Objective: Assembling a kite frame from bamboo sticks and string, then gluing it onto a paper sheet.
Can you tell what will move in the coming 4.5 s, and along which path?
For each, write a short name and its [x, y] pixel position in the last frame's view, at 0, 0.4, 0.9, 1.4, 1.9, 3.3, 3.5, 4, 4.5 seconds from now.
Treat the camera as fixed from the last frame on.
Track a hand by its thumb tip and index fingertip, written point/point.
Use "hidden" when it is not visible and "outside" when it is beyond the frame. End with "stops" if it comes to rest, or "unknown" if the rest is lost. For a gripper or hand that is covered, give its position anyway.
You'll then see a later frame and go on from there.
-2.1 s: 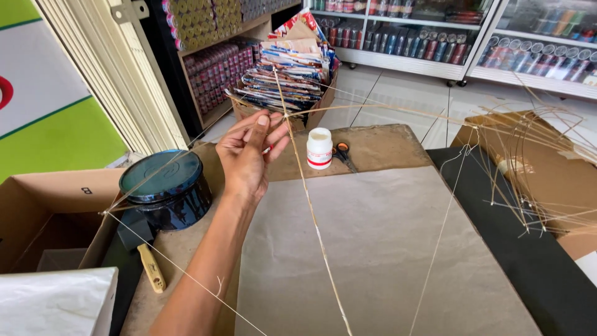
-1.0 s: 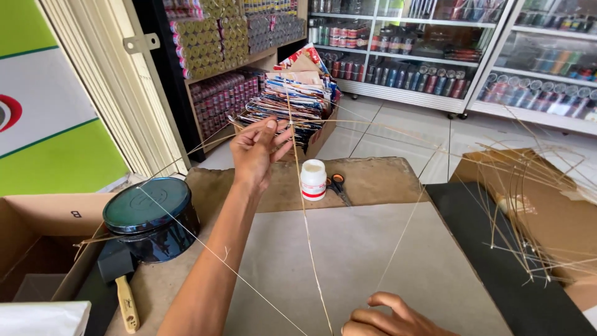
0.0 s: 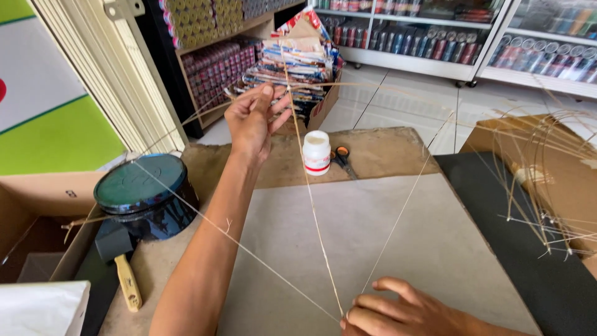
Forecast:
bamboo and string kite frame: [306, 175] [306, 182] [306, 189] [309, 186] stops
right hand: [352, 325]/[353, 327] [340, 327]/[335, 321] outside/[339, 327] outside/[336, 317] outside outside/[338, 334] outside outside outside/[339, 324]

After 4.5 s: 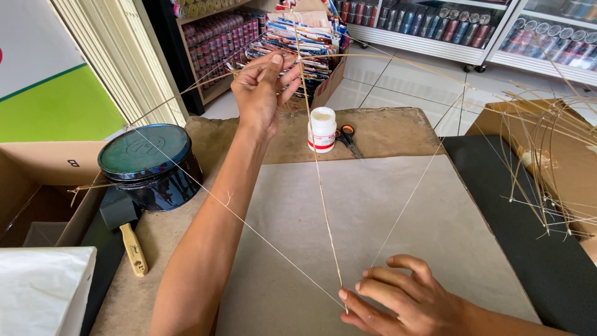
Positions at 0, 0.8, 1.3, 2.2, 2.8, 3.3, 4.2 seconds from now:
bamboo and string kite frame: [315, 157] [316, 153] [324, 161] [321, 182] [322, 193] [329, 210] [333, 213]
left hand: [280, 55]/[284, 53] [276, 54]/[279, 51] [289, 55]/[293, 52] [291, 78]/[295, 71] [293, 93]/[300, 85] [298, 118]/[305, 112] [303, 130]/[301, 121]
right hand: [340, 312]/[342, 293] [351, 333]/[388, 325] [434, 239]/[452, 226] [389, 101]/[388, 89] [392, 109]/[391, 94] [375, 126]/[366, 106] [373, 129]/[367, 109]

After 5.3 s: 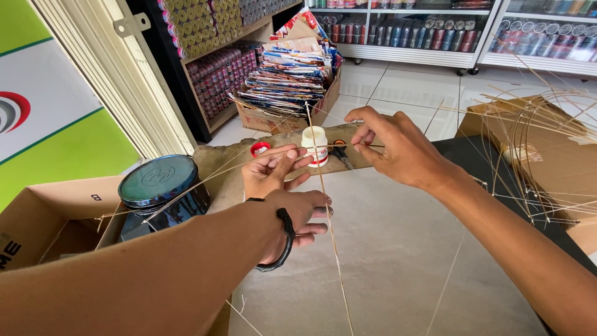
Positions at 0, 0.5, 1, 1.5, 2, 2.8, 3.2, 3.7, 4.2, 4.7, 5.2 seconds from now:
bamboo and string kite frame: [329, 224] [332, 222] [327, 222] [325, 223] [319, 224] [311, 192] [294, 169] [319, 174] [333, 191] [336, 202] [340, 210]
left hand: [326, 198]/[325, 201] [318, 176]/[319, 178] [296, 151]/[297, 145] [298, 149]/[298, 148] [300, 148]/[300, 149] [320, 94]/[321, 93] [321, 29]/[329, 20] [334, 50]/[346, 41] [337, 97]/[345, 102] [335, 123]/[345, 127] [334, 135]/[344, 144]
right hand: [361, 149]/[346, 123] [360, 150]/[346, 123] [360, 151]/[346, 127] [352, 151]/[344, 142] [314, 167]/[322, 180] [331, 130]/[325, 144] [329, 87]/[317, 93] [326, 94]/[322, 98] [323, 148]/[326, 129] [375, 176]/[375, 154] [403, 154]/[399, 138]

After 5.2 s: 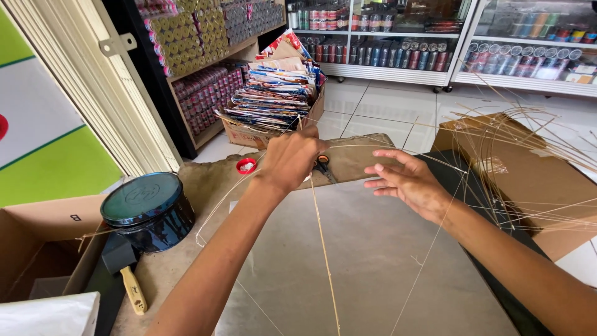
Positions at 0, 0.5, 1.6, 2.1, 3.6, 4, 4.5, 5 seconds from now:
bamboo and string kite frame: [319, 222] [304, 222] [321, 239] [323, 240] [337, 248] [339, 252] [323, 254] [327, 255]
left hand: [312, 151]/[322, 159] [300, 152]/[310, 159] [314, 178]/[321, 181] [279, 181]/[285, 172] [263, 199]/[278, 193] [273, 216]/[281, 220] [267, 213]/[276, 219] [267, 215]/[277, 219]
right hand: [377, 167]/[373, 152] [407, 138]/[393, 134] [340, 177]/[340, 175] [345, 178]/[343, 177] [315, 193]/[315, 192] [310, 198]/[310, 197] [320, 192]/[315, 185] [338, 258]/[332, 248]

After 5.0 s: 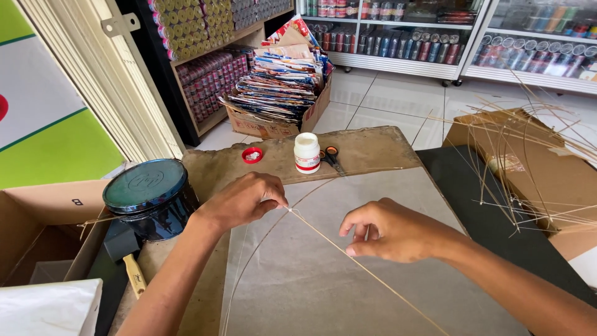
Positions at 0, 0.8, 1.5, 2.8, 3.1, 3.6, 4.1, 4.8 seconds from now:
bamboo and string kite frame: [338, 247] [347, 245] [353, 267] [368, 275] [369, 280] [370, 277] [374, 278] [376, 277]
left hand: [276, 205]/[287, 210] [275, 206]/[283, 213] [282, 220]/[286, 223] [290, 229]/[297, 232] [294, 233]/[300, 236] [297, 232]/[302, 236] [301, 230]/[306, 233] [303, 228]/[312, 231]
right hand: [351, 251]/[344, 241] [350, 246]/[334, 236] [360, 253]/[333, 248] [375, 268]/[351, 257] [378, 274]/[354, 263] [382, 271]/[355, 261] [384, 273]/[356, 260] [391, 274]/[365, 261]

